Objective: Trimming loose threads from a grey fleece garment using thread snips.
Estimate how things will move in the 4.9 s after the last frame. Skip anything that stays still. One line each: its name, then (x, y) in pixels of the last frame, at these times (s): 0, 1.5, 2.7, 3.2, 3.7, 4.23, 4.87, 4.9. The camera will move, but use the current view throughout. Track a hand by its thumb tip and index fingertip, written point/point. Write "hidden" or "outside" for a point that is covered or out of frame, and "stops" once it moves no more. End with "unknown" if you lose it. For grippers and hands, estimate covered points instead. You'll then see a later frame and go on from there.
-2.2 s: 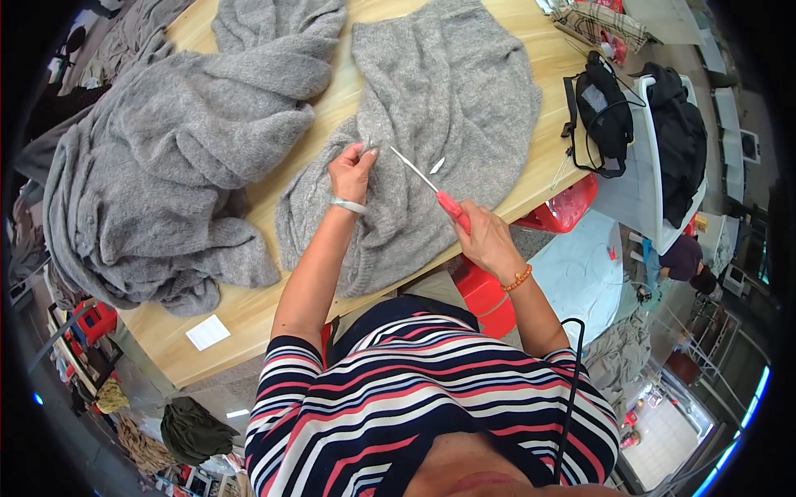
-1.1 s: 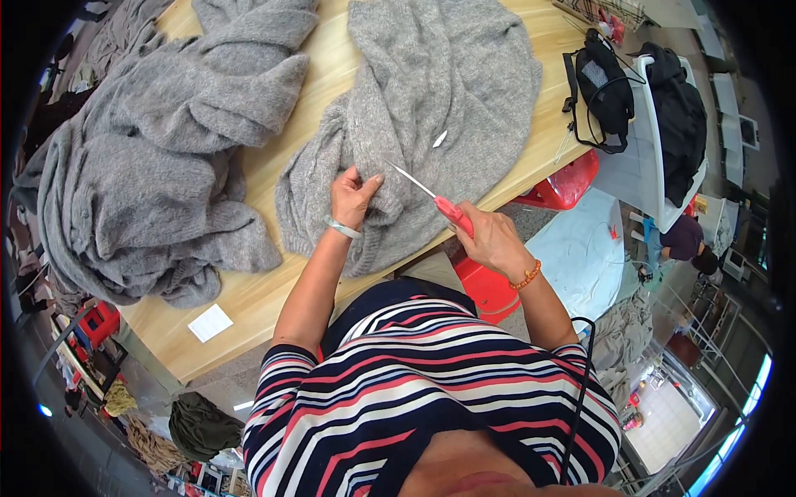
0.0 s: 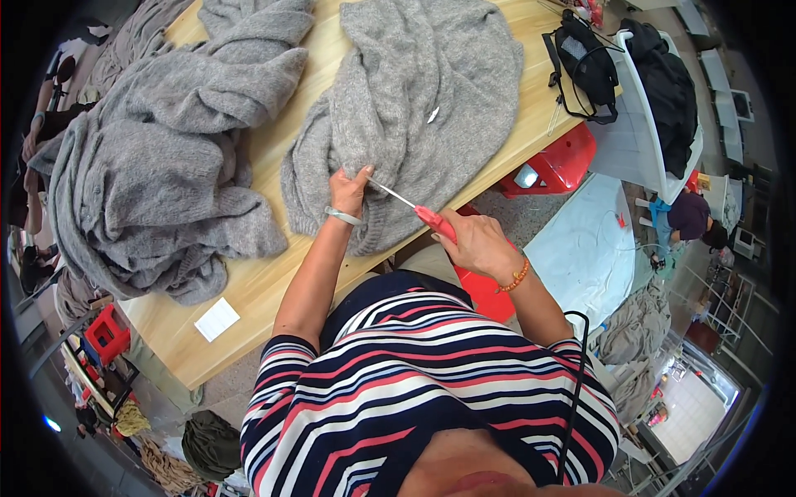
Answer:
grey fleece cardigan: (400, 122) (415, 112) (376, 100) (371, 97) (379, 107) (386, 109) (390, 126) (387, 127)
red-handled pointed tool: (425, 215) (471, 163) (492, 307) (490, 300) (488, 323) hidden hidden hidden
metal thread snips: (551, 119) (551, 119) (551, 119) (551, 119) (551, 119) (551, 119) (542, 106) (542, 103)
left hand: (371, 168)/(367, 167) (412, 199)/(395, 169) (294, 188)/(290, 171) (295, 190)/(287, 172) (303, 191)/(299, 176) (312, 194)/(303, 176) (329, 204)/(323, 198) (330, 201)/(325, 195)
right hand: (441, 235)/(446, 220) (461, 184)/(466, 171) (486, 315)/(484, 316) (474, 304)/(494, 300) (485, 297)/(501, 295) (549, 181)/(555, 171) (555, 110)/(552, 105) (553, 110)/(551, 104)

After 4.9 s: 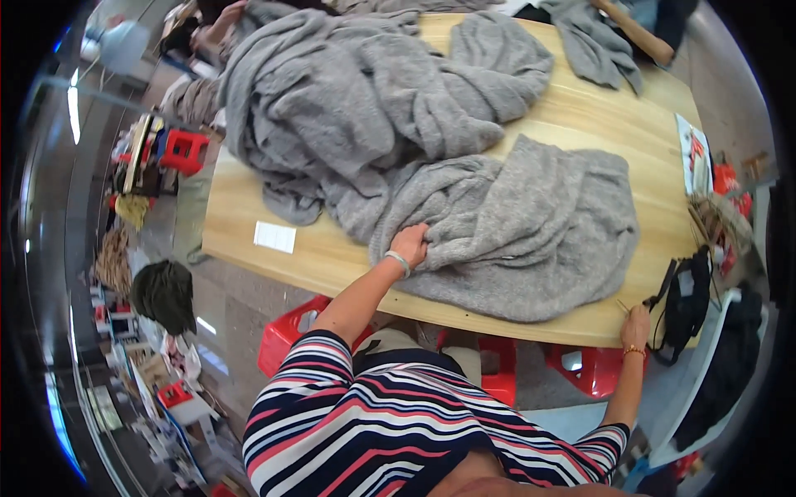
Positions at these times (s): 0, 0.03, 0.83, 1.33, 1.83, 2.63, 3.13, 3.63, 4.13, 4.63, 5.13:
grey fleece cardigan: (510, 230) (507, 228) (450, 245) (403, 256) (396, 249) (334, 270) (267, 201) (289, 229) (318, 228) (308, 229) (288, 227)
metal thread snips: (624, 308) (627, 307) hidden hidden hidden hidden (314, 255) (304, 235) (315, 196) hidden hidden
left hand: (422, 241)/(423, 234) (425, 240)/(425, 233) (372, 265)/(370, 257) (341, 253)/(335, 230) (347, 270)/(345, 252) (271, 257)/(267, 246) (226, 259)/(225, 242) (262, 247)/(266, 243) (278, 204)/(275, 194) (275, 212)/(272, 193) (252, 246)/(259, 230)
right hand: (632, 320)/(633, 314) (631, 318)/(632, 312) (519, 244)/(527, 215) (424, 251)/(430, 224) (449, 265)/(454, 245) (412, 236)/(413, 221) (349, 255)/(343, 236) (328, 232)/(329, 222) (341, 204)/(340, 194) (352, 254)/(358, 251) (264, 262)/(270, 249)

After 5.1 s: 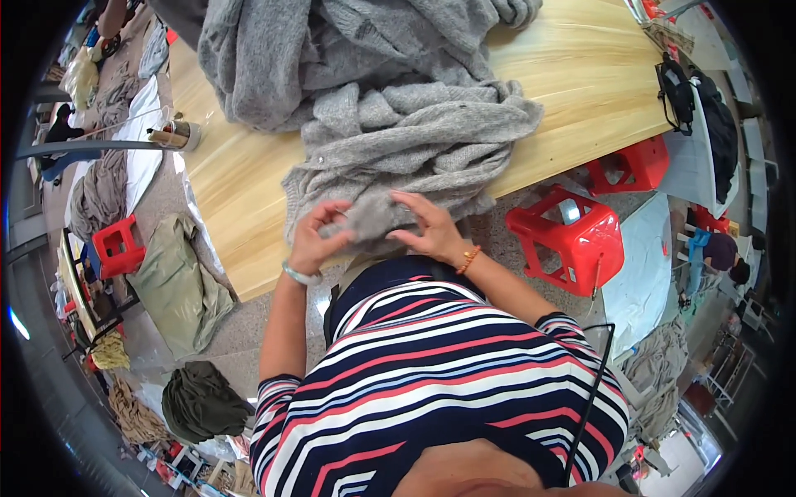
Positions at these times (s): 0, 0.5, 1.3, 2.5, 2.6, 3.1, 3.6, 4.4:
grey fleece cardigan: (404, 159) (400, 167) (380, 134) (399, 146) (399, 147) (396, 147) (393, 147) (380, 142)
metal thread snips: hidden hidden (583, 52) (372, 206) (365, 211) (356, 207) (357, 206) (360, 202)
left hand: (346, 229)/(341, 203) (251, 213)/(244, 200) (212, 169)/(207, 164) (343, 208)/(343, 198) (341, 205)/(341, 195) (345, 206)/(341, 195) (347, 213)/(348, 203) (336, 207)/(334, 200)
right hand: (395, 231)/(393, 206) (487, 198)/(484, 178) (587, 87)/(578, 66) (390, 212)/(382, 196) (380, 218)/(373, 201) (373, 218)/(363, 198) (366, 219)/(348, 186) (373, 206)/(355, 179)

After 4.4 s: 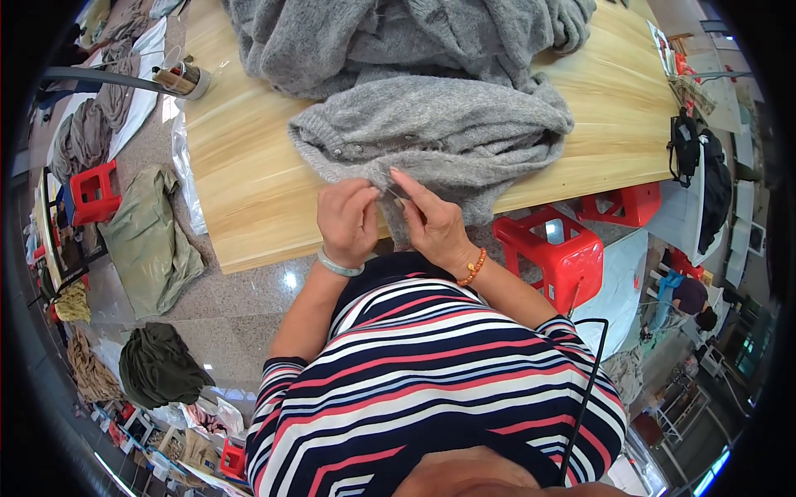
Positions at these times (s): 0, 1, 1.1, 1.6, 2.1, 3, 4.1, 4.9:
grey fleece cardigan: (433, 139) (433, 140) (432, 139) (433, 143) (438, 135) (453, 135) (438, 138) (434, 138)
metal thread snips: (397, 196) (389, 184) (396, 159) (377, 162) (380, 163) (385, 167) (379, 182) (362, 157)
left hand: (368, 196)/(373, 190) (352, 183)/(352, 175) (352, 183)/(352, 176) (355, 188)/(356, 178) (359, 185)/(360, 174) (353, 160)/(354, 161) (355, 180)/(349, 171) (342, 157)/(346, 154)
right hand: (408, 203)/(398, 172) (401, 202)/(392, 173) (403, 194)/(399, 163) (381, 190)/(379, 192) (378, 181)/(382, 188) (403, 185)/(399, 163) (394, 196)/(385, 173) (379, 173)/(372, 154)

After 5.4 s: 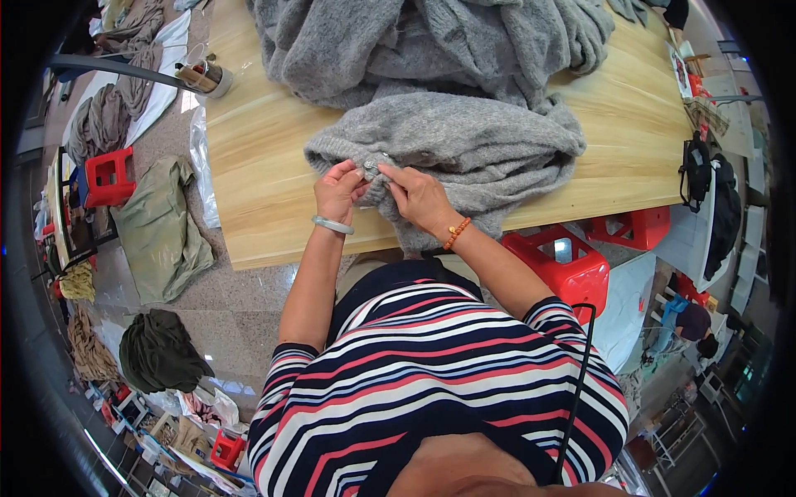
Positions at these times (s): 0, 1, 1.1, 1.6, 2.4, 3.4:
metal thread snips: (377, 171) (385, 181) (386, 182) (399, 194) (398, 197) (410, 183)
left hand: (359, 170)/(355, 163) (385, 195)/(384, 190) (383, 195)/(383, 192) (376, 187)/(375, 185) (370, 190)/(372, 189) (347, 202)/(346, 197)
right hand: (394, 186)/(383, 167) (405, 202)/(405, 175) (405, 204)/(410, 183) (408, 206)/(405, 192) (411, 200)/(403, 187) (413, 201)/(415, 183)

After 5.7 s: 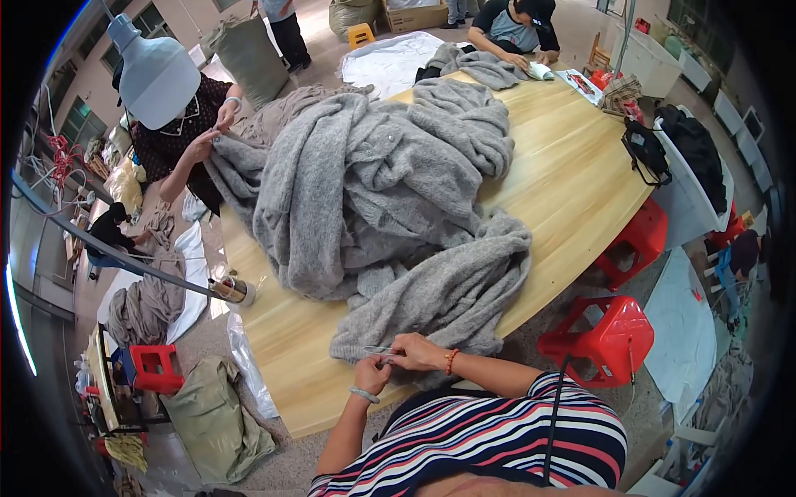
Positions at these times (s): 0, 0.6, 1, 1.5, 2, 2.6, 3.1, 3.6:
grey fleece cardigan: (442, 292) (439, 305) (439, 310) (437, 310) (437, 311) (439, 305) (441, 305) (436, 314)
metal thread snips: (383, 352) (389, 348) (394, 345) (409, 367) (407, 367) hidden hidden (406, 357)
right hand: (393, 360)/(395, 356) (403, 362)/(405, 359) (405, 359)/(407, 355) (420, 373)/(418, 366) (419, 373)/(418, 365) (412, 373)/(399, 346) (417, 368)/(404, 352) (430, 370)/(417, 354)

